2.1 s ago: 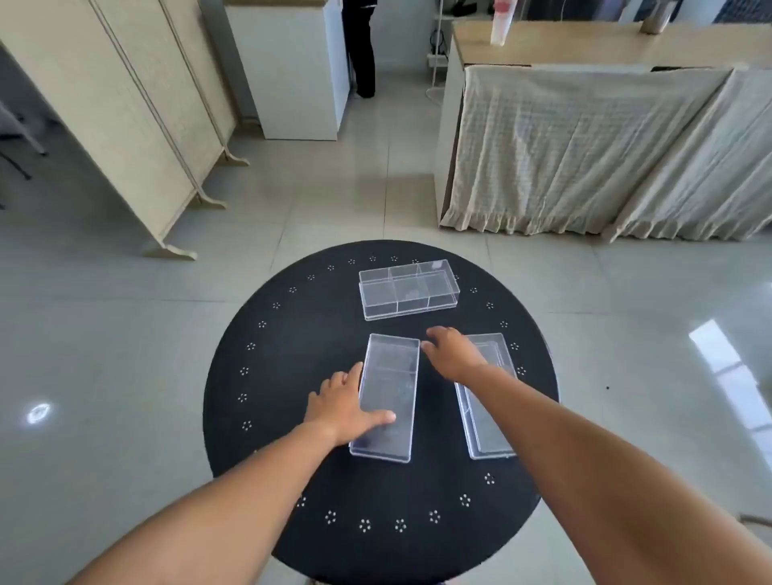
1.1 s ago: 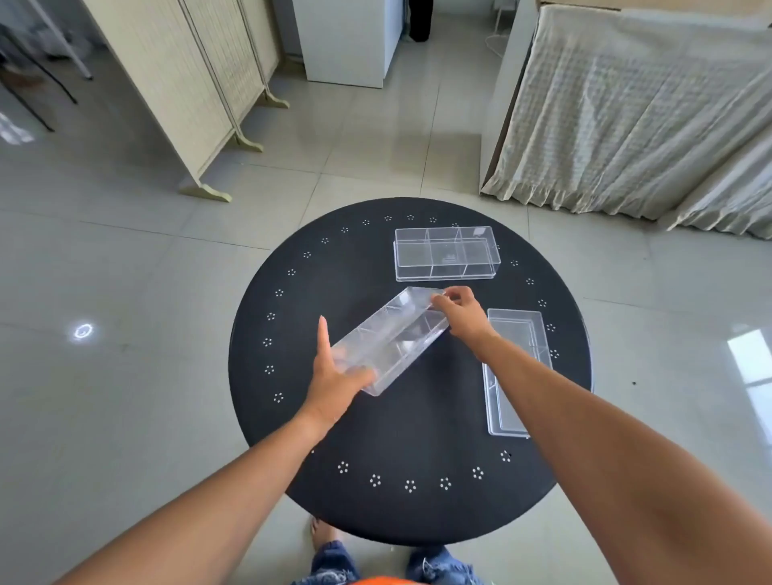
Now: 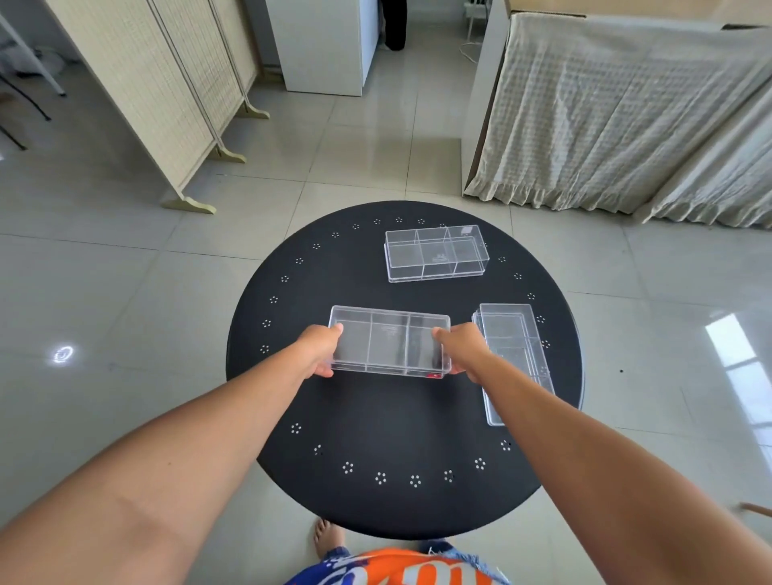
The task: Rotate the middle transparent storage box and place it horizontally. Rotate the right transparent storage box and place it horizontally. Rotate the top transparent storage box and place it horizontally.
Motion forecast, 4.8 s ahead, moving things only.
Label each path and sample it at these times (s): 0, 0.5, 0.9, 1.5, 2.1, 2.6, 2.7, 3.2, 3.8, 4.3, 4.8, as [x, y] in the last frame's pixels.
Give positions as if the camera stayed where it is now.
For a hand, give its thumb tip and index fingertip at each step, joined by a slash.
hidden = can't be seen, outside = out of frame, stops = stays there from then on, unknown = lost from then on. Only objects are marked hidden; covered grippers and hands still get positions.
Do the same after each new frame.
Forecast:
clear plastic divided storage box: [513, 359] [513, 359] [513, 359] [525, 363] [535, 319] [516, 309] [513, 312] [506, 316] stops
left hand: [341, 325]/[333, 343] [345, 344]/[337, 345] [390, 310]/[387, 284] [506, 312]/[489, 296] [506, 281]/[501, 258] [478, 295]/[465, 287] [478, 294]/[465, 291] [481, 295]/[450, 287] [411, 268]/[383, 230] [421, 269]/[391, 254] [389, 243]/[367, 249]
right hand: [436, 332]/[440, 349] [448, 352]/[446, 353] [481, 345]/[488, 327] [503, 413]/[546, 379] [605, 329]/[566, 352] [566, 291]/[560, 321] [564, 296]/[560, 323] [560, 313]/[561, 332] [504, 267]/[516, 242] [463, 248]/[486, 247] [466, 237]/[471, 236]

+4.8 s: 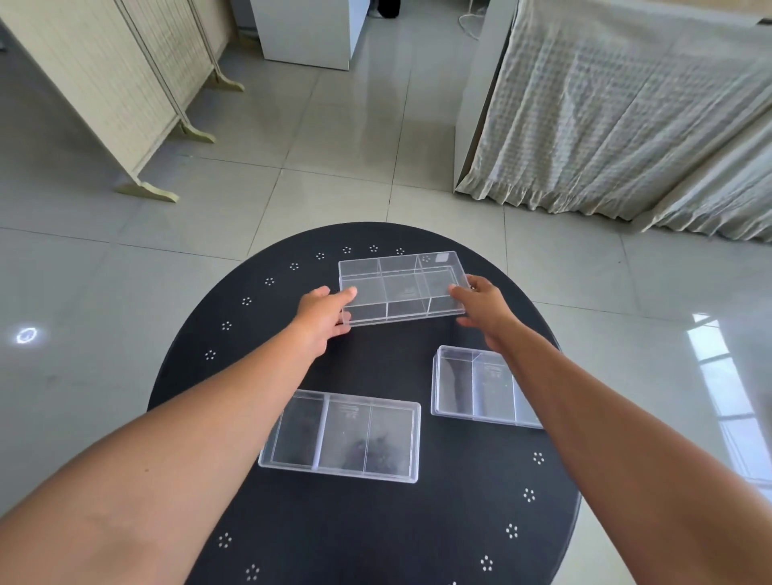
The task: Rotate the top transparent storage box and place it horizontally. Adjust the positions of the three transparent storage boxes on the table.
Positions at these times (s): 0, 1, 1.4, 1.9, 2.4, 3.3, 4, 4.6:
clear plastic divided storage box: [344, 435] [344, 435] [344, 435] [344, 435] [344, 435] [344, 435] [348, 435] [287, 467]
clear plastic divided storage box: [403, 288] [399, 274] [385, 289] [386, 292] [389, 297] stops
left hand: [355, 292]/[331, 292] [323, 288]/[337, 236] [327, 281]/[329, 277] [334, 292]/[341, 279] [340, 301]/[346, 280] [294, 331]/[299, 311] [270, 449]/[291, 437] [201, 491]/[223, 457]
right hand: [451, 287]/[459, 280] [449, 266]/[446, 270] [429, 261]/[429, 268] [436, 283]/[437, 286] [448, 299]/[440, 295] [460, 322]/[451, 299] [410, 461]/[418, 426] [354, 508]/[331, 483]

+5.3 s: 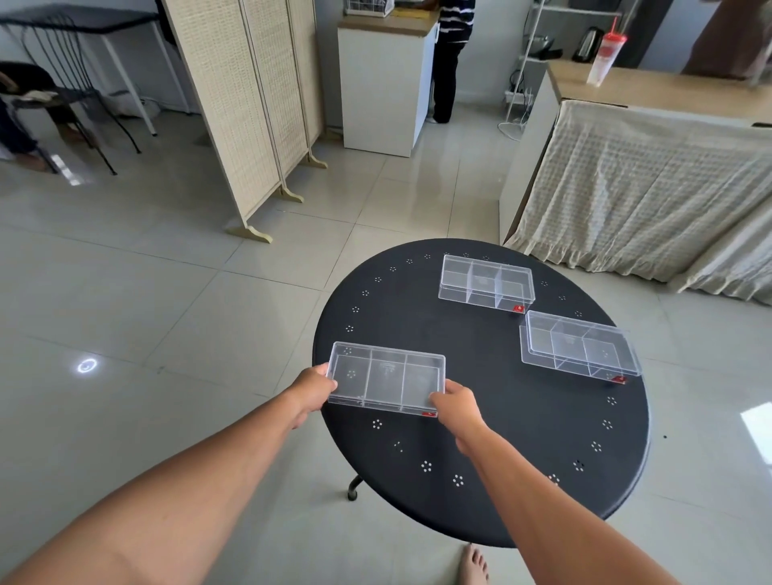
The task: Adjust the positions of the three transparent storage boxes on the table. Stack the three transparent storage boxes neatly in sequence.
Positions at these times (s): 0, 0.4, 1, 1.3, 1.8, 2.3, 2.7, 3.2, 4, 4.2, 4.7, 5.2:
clear plastic divided storage box: [579, 347] [579, 347] [579, 347] [579, 347] [579, 347] [579, 347] [576, 344] [491, 319] [396, 312] stops
clear plastic divided storage box: [486, 283] [486, 283] [486, 283] [486, 283] [486, 283] [486, 283] [486, 283] [486, 283] [486, 283] [486, 283] [488, 281] [470, 273]
left hand: [331, 387]/[345, 371] [335, 384]/[327, 362] [323, 380]/[322, 363] [323, 377]/[322, 360] [376, 333]/[388, 321] [512, 337]/[505, 327] [545, 339]/[540, 331] [456, 313]/[455, 302] [360, 308]/[342, 296] [378, 280]/[371, 262] [463, 269]/[440, 263] [439, 260]/[436, 261]
right hand: [438, 404]/[420, 389] [439, 412]/[425, 397] [439, 400]/[423, 381] [438, 398]/[421, 378] [505, 371]/[502, 358] [626, 364]/[647, 361] [618, 349]/[621, 363] [540, 340]/[533, 337] [444, 322]/[443, 320] [484, 302]/[485, 298] [540, 289]/[544, 290] [509, 278]/[500, 277]

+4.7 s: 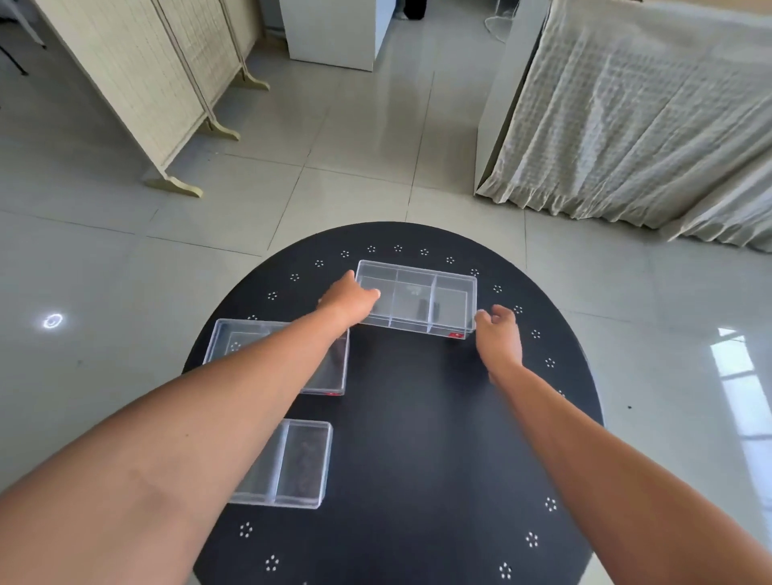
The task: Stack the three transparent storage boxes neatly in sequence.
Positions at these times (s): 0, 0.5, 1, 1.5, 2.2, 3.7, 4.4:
clear plastic divided storage box: [277, 357] [277, 357] [277, 357] [277, 357] [277, 357] [295, 342] [298, 342]
clear plastic divided storage box: [415, 299] [390, 290] [315, 280] [309, 284] stops
left hand: [375, 290]/[351, 273] [341, 279]/[343, 274] [260, 275]/[254, 260] [251, 290]/[252, 268] [249, 290]/[245, 263] [239, 346]/[239, 325] [241, 346]/[237, 323]
right hand: [481, 315]/[491, 307] [440, 301]/[432, 293] [362, 287]/[355, 278] [354, 299]/[342, 285] [353, 297]/[358, 278] [360, 357]/[355, 353] [368, 358]/[360, 356]

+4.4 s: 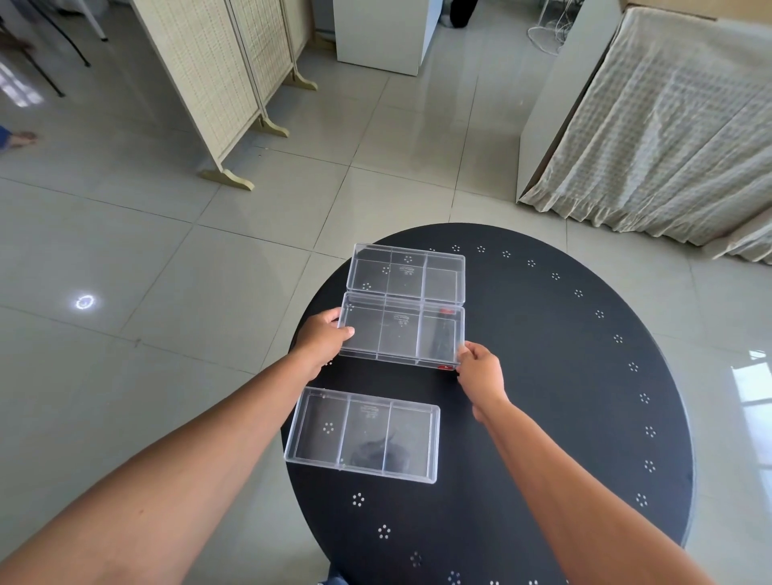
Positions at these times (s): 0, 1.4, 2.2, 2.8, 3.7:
clear plastic divided storage box: [364, 434] [377, 422] [393, 396] stops
left hand: [349, 330]/[340, 310] [324, 423]/[320, 399] [343, 392]/[332, 368] [343, 388]/[333, 364] [341, 381]/[316, 353]
right hand: [467, 350]/[454, 348] [440, 441]/[428, 436] [455, 410]/[445, 418] [456, 411]/[446, 417] [461, 407]/[450, 415]

